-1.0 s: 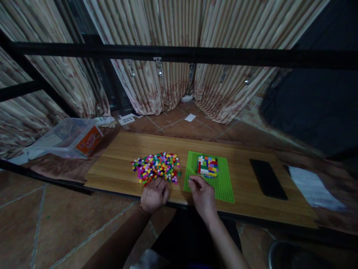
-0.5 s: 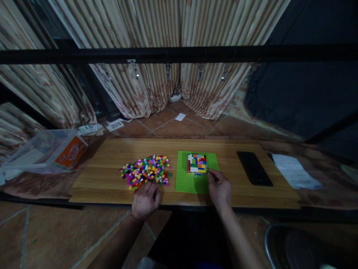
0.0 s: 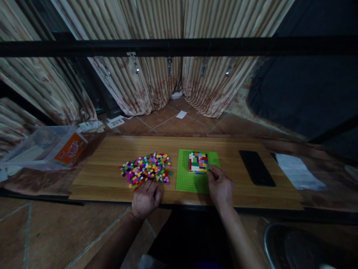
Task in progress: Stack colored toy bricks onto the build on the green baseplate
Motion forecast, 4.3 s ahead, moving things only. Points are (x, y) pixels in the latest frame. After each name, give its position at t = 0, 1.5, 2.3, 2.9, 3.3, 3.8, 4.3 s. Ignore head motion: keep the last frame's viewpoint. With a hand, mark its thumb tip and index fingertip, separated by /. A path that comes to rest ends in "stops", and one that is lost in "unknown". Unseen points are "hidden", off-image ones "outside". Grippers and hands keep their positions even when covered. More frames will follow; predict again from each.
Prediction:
green baseplate with multicolored brick build: (199, 170) (198, 172) (211, 177) (212, 179) (208, 174) (196, 175) (198, 177)
right hand: (209, 171)/(209, 167) (200, 172)/(195, 153) (211, 165)/(222, 159) (213, 180)/(203, 159) (208, 171)/(214, 155) (197, 170)/(207, 162) (170, 178)/(166, 175)

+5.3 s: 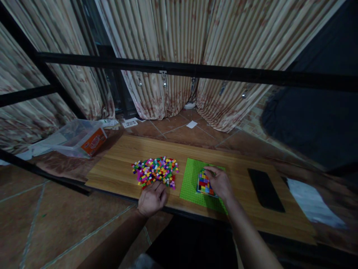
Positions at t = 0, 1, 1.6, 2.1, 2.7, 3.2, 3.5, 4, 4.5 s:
small purple brick: hidden hidden hidden (176, 189) (177, 188) (210, 173) (206, 171) stops
right hand: (206, 170)/(202, 169) (204, 171)/(200, 171) (214, 171)/(212, 169) (180, 192)/(176, 189) (179, 189)/(177, 189) (213, 175)/(208, 174) (210, 172)/(207, 163) (208, 172)/(203, 162) (208, 172)/(203, 161)

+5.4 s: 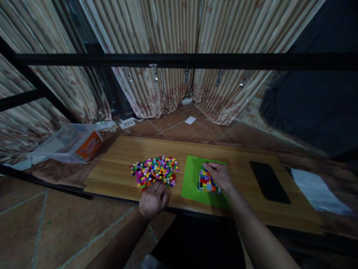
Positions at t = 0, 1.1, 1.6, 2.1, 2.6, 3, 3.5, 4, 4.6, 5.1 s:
small magenta brick: hidden hidden (170, 169) (215, 171) (206, 169) (206, 168) (206, 168) (207, 169) hidden hidden
right hand: (203, 164)/(202, 168) (171, 173)/(168, 170) (171, 169)/(167, 168) (216, 172)/(214, 168) (210, 168)/(204, 168) (209, 168)/(204, 162) (208, 169)/(203, 162) (209, 170)/(206, 161) (183, 174)/(179, 174) (178, 170)/(173, 169)

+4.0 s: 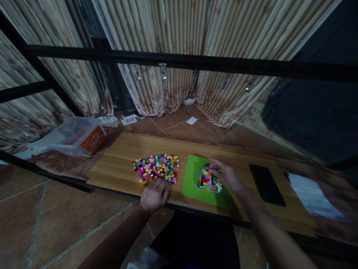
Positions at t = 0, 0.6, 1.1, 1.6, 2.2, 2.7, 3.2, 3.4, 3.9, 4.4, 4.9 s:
small violet brick: hidden hidden (177, 166) (210, 171) (209, 168) (208, 168) (208, 169) hidden hidden hidden hidden
small toy brick: hidden hidden hidden hidden hidden hidden hidden hidden hidden (179, 165) (217, 171)
right hand: (209, 169)/(207, 161) (184, 172)/(180, 172) (179, 168)/(174, 167) (212, 174)/(208, 173) (212, 168)/(209, 169) (210, 169)/(208, 168) (209, 169)/(207, 169) (209, 169)/(209, 165) (180, 169)/(177, 168) (182, 168)/(178, 164) (219, 172)/(215, 171)

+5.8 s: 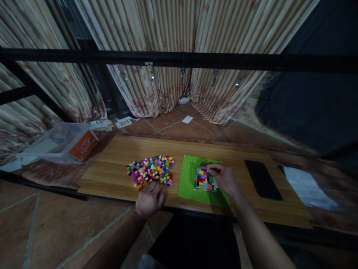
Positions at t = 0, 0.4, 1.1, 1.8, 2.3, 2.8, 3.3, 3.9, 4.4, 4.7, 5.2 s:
black smartphone: (263, 179) (263, 179) (261, 176) (257, 174) (253, 178) (259, 182) (254, 182) stops
right hand: (208, 168)/(206, 168) (207, 169)/(206, 167) (252, 178)/(275, 181) (246, 177)/(265, 177) (241, 179)/(259, 177) (264, 193)/(260, 184) (267, 176)/(262, 181) (285, 193)/(280, 192) (242, 221)/(236, 214) (195, 224)/(186, 221) (172, 188)/(169, 185)

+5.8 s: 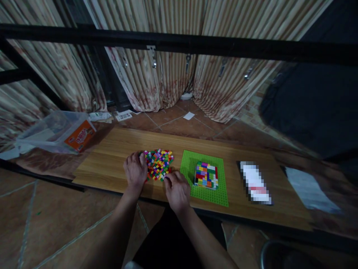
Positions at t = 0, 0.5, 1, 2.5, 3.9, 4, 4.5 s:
left hand: (143, 155)/(141, 153) (143, 154)/(144, 153) (155, 180)/(145, 163) (165, 180)/(168, 178) (165, 182)/(167, 181) (165, 182)/(167, 181) (165, 183)/(167, 179)
right hand: (167, 179)/(164, 179) (167, 178)/(164, 178) (170, 176)/(168, 176) (171, 180)/(167, 171) (170, 179)/(165, 178) stops

